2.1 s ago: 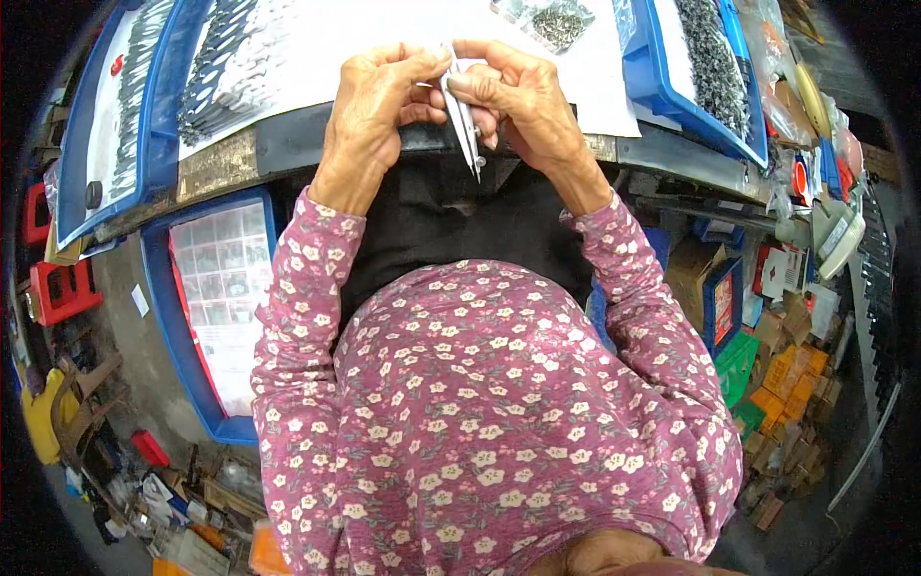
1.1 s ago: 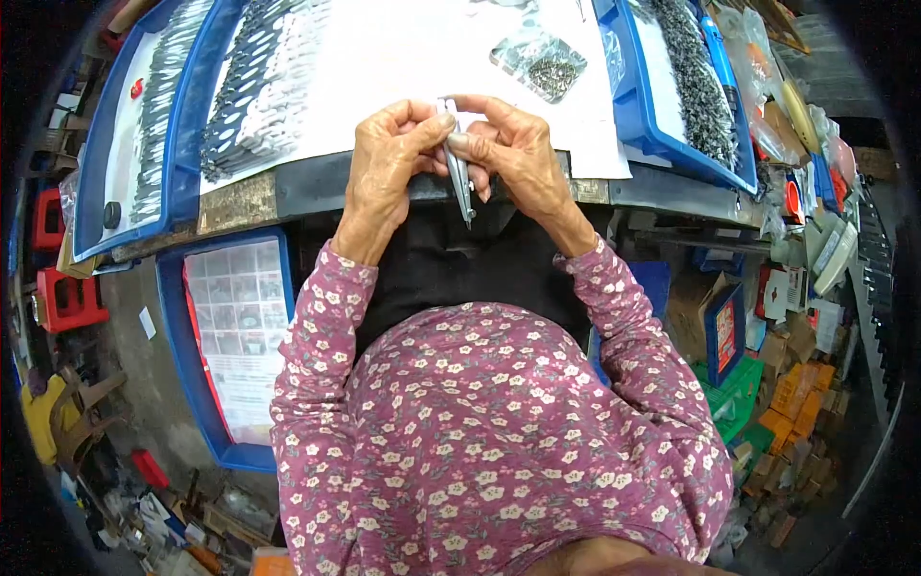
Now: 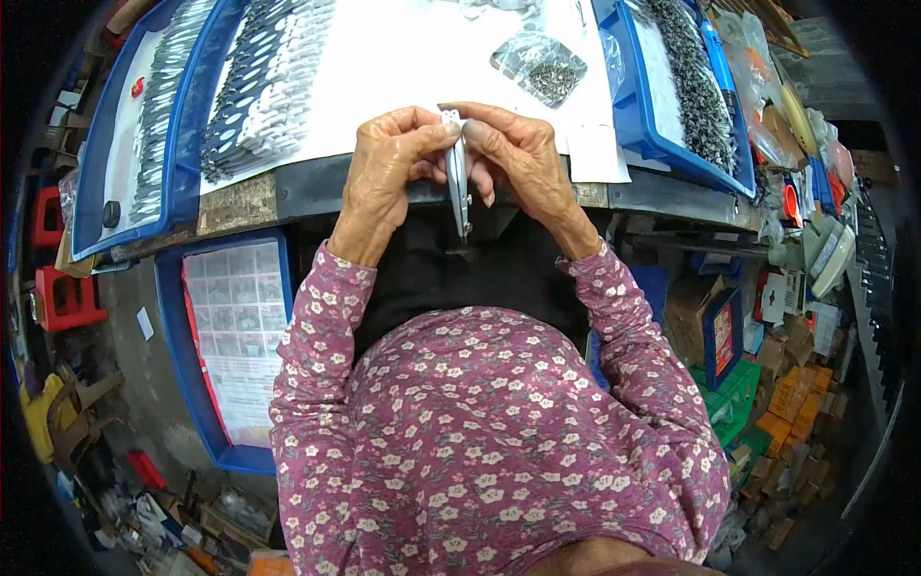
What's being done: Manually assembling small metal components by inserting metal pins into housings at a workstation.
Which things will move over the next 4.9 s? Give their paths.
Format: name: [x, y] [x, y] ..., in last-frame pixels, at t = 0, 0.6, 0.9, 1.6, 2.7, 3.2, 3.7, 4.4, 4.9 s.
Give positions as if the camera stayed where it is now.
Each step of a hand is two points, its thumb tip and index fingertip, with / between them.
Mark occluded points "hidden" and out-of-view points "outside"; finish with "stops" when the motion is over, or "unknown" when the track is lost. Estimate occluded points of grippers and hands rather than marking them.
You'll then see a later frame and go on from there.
silver metal drawing compass body: [458, 176] [473, 138] [478, 131] hidden hidden [448, 158] [451, 160] [452, 207] [360, 253]
white plastic compass head cap: hidden hidden hidden hidden [487, 72] [490, 151] [491, 149] [482, 202] [481, 234]
left hand: [450, 126]/[450, 133] [477, 134]/[478, 142] [485, 127]/[469, 133] [479, 154]/[477, 149] [479, 172]/[479, 163] [454, 167]/[444, 158] [454, 167]/[444, 159] [468, 210]/[458, 200] [473, 238]/[457, 233]
right hand: [468, 131]/[449, 113] [485, 123]/[476, 122] [493, 113]/[485, 113] [484, 12]/[469, 5] [487, 84]/[485, 68] [491, 165]/[488, 141] [494, 164]/[489, 139] [486, 212]/[482, 190] [480, 248]/[480, 221]

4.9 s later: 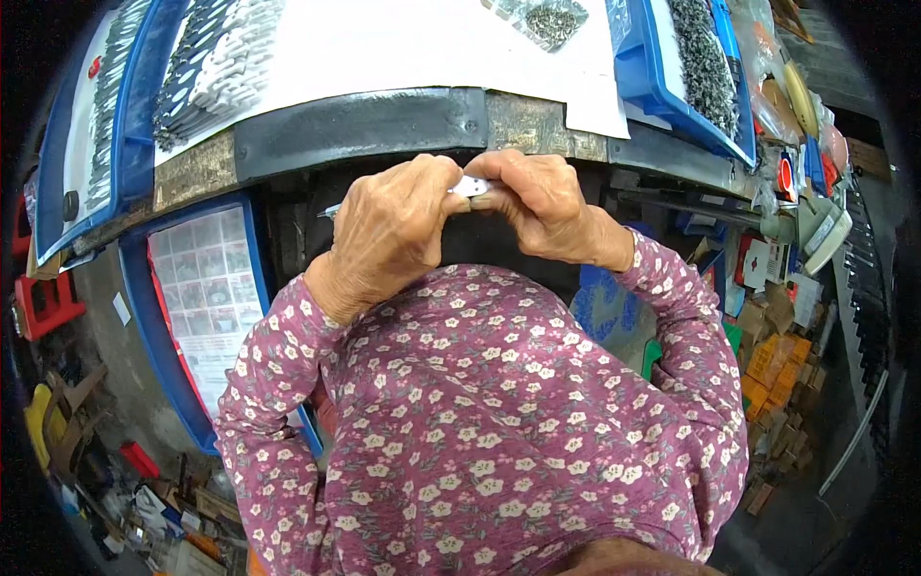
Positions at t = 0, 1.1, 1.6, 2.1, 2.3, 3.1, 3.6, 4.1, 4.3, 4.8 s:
silver metal drawing compass body: [331, 212] [327, 230] [327, 223] [321, 206] [321, 199] [455, 137] [435, 129] [441, 106] [450, 95] [465, 86]
white plastic compass head cap: [472, 186] [461, 213] [461, 211] [458, 188] [462, 180] [484, 134] [473, 118] [468, 93] [475, 84] [479, 72]
left hand: [462, 191]/[444, 185] [455, 221]/[443, 212] [441, 217]/[444, 207] [437, 198]/[442, 179] [434, 192]/[443, 174] [466, 147]/[462, 135] [458, 131]/[453, 125] [457, 108]/[458, 101] [463, 98]/[466, 92] [473, 84]/[470, 77]
right hand: [470, 201]/[470, 171] [467, 227]/[466, 207] [466, 220]/[460, 200] [464, 201]/[456, 176] [470, 196]/[464, 169] [571, 54]/[567, 49] [543, 27]/[542, 24] [562, 21]/[558, 23] [561, 18]/[555, 24] [558, 25]/[553, 27]

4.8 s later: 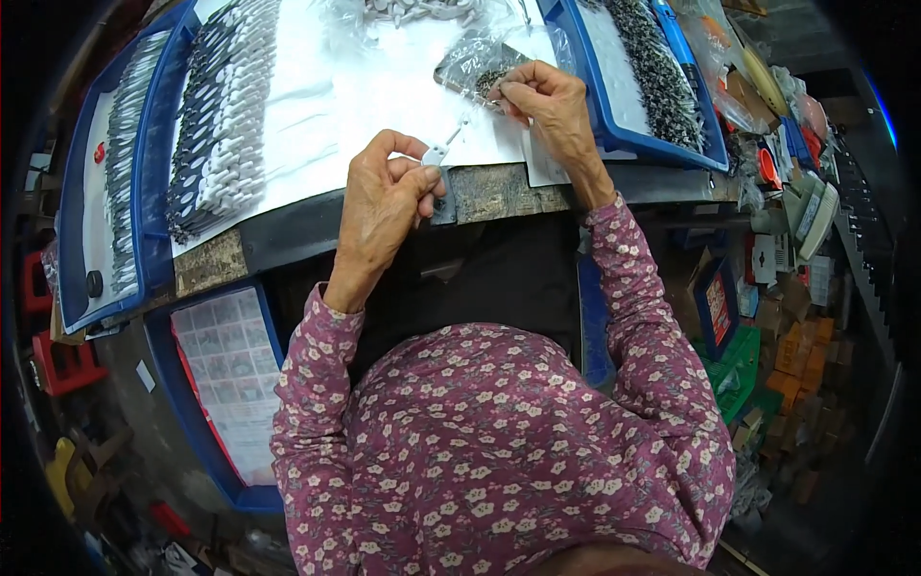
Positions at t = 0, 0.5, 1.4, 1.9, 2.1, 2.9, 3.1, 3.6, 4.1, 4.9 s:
silver metal drawing compass body: [426, 170] [423, 167] [425, 165] [431, 172] [435, 174] [431, 198] [428, 203] [419, 205] [422, 202] [424, 179]
white plastic compass head cap: [436, 154] [432, 152] [438, 152] [442, 156] [444, 159] [451, 168] [452, 173] [446, 174] [446, 175] [435, 164]
small metal pin: [499, 86] [443, 140] [445, 146] [446, 151] [445, 159] hidden hidden hidden hidden hidden
left hand: [433, 167]/[430, 160] [429, 162]/[423, 156] [431, 164]/[423, 159] [440, 169]/[434, 163] [442, 167]/[437, 166] [447, 167]/[441, 182] [448, 171]/[441, 186] [439, 176]/[431, 188] [440, 176]/[431, 190] [433, 178]/[428, 175]
right hand: [504, 87]/[501, 89] [454, 142]/[450, 138] [453, 144]/[457, 129] [456, 148]/[440, 136] [460, 145]/[442, 146] [462, 155]/[451, 157] [462, 159]/[450, 164] [500, 89]/[497, 83] [499, 84]/[500, 85] [464, 149]/[460, 138]

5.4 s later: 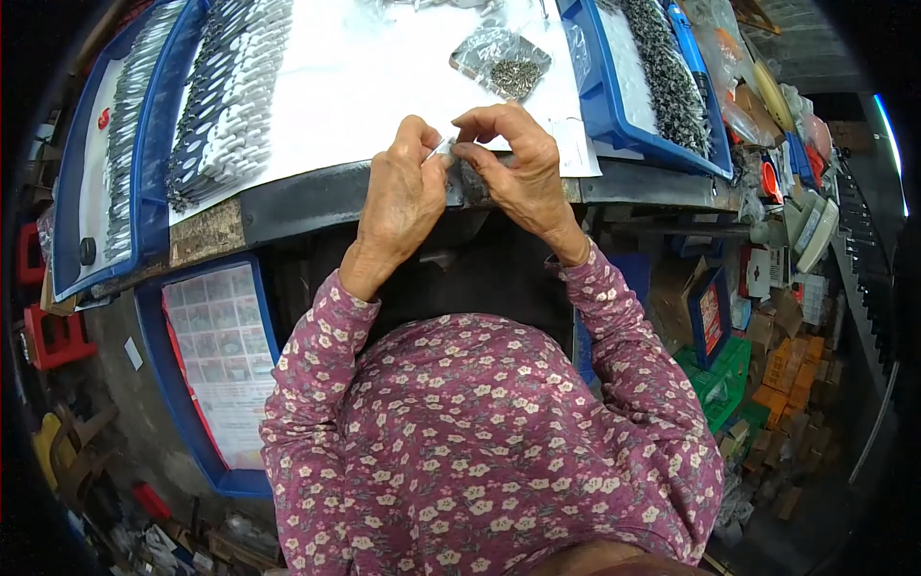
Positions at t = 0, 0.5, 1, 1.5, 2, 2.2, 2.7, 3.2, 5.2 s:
silver metal drawing compass body: [432, 158] [438, 165] [445, 172] [447, 191] [444, 205] [445, 205] [441, 203] [443, 188] hidden
white plastic compass head cap: [445, 147] [460, 143] [467, 157] [463, 166] [469, 172] [470, 174] [465, 176] [458, 172] [391, 156]
small metal screw: [455, 141] [462, 146] [462, 149] [461, 153] [466, 156] [465, 158] [462, 160] hidden hidden
left hand: [436, 158]/[433, 150] [449, 157]/[444, 143] [459, 171]/[455, 167] [458, 163]/[453, 175] [459, 163]/[462, 179] [459, 163]/[461, 182] [457, 168]/[451, 184] [455, 171]/[446, 181] [424, 175]/[416, 160]
right hand: [463, 147]/[460, 125] [471, 149]/[470, 124] [475, 161]/[469, 139] [473, 153]/[463, 153] [476, 155]/[467, 157] [478, 155]/[472, 156] [473, 160]/[464, 162] [467, 154]/[460, 162] [475, 212]/[463, 178]

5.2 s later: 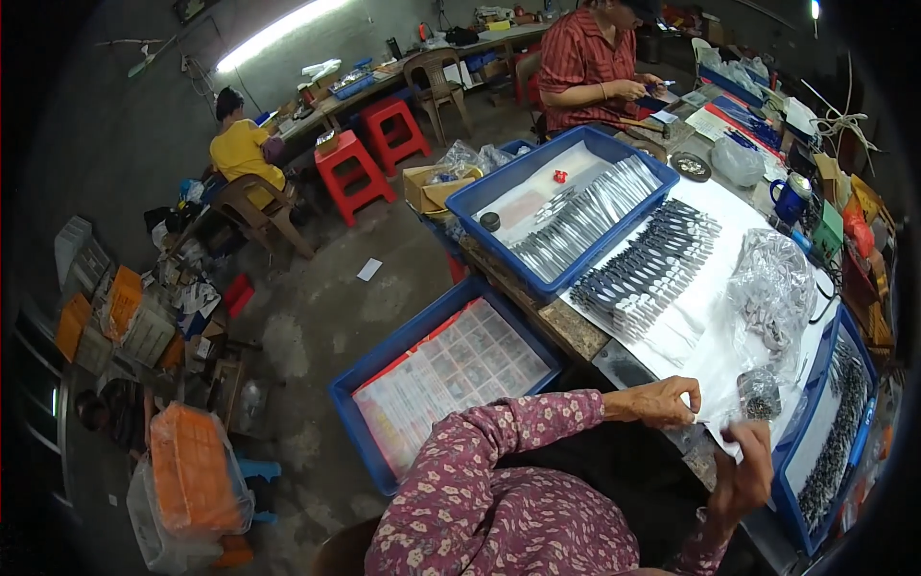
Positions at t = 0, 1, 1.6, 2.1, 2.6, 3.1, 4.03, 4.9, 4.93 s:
white plastic compass head cap: [686, 400] [690, 428] [688, 430] [690, 431] [690, 427] [691, 428] [692, 429] [692, 375] [700, 363]
left hand: [691, 423]/[691, 413] [683, 431]/[680, 426] [681, 433]/[677, 428] [684, 431]/[679, 429] [686, 428]/[679, 427] [684, 429]/[680, 427] [680, 432]/[679, 430] [680, 374]/[696, 354] [680, 369]/[698, 348]
right hand: [710, 447]/[723, 428] outside outside outside [707, 559]/[721, 553] [714, 512]/[725, 509] [708, 457]/[715, 448] [701, 385]/[703, 374] [706, 373]/[709, 365]

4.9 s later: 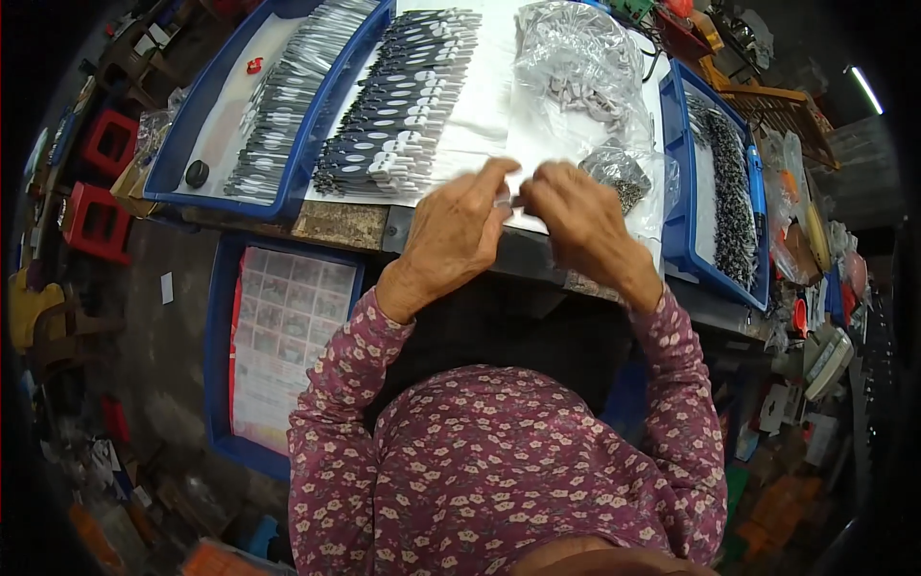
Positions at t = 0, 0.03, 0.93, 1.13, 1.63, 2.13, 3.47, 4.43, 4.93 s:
silver metal drawing compass body: [504, 203] [506, 186] [428, 71] [427, 70] [427, 71] [403, 79] hidden hidden hidden
white plastic compass head cap: [518, 202] [521, 183] [454, 67] [453, 67] [453, 69] [432, 79] hidden hidden hidden
left hand: [500, 209]/[510, 174] [497, 204]/[508, 166] [477, 246]/[486, 234] [478, 246]/[488, 235] [478, 247]/[490, 239] [465, 245]/[477, 238] [431, 239]/[451, 229] [232, 151]/[234, 149] [237, 155]/[237, 153]
right hand: [538, 206]/[533, 194] [536, 189]/[535, 179] [458, 70]/[458, 60] [457, 69]/[459, 59] [454, 72]/[459, 63] [488, 100]/[481, 57] [746, 384]/[729, 343] outside/[634, 517] [680, 445]/[684, 431]

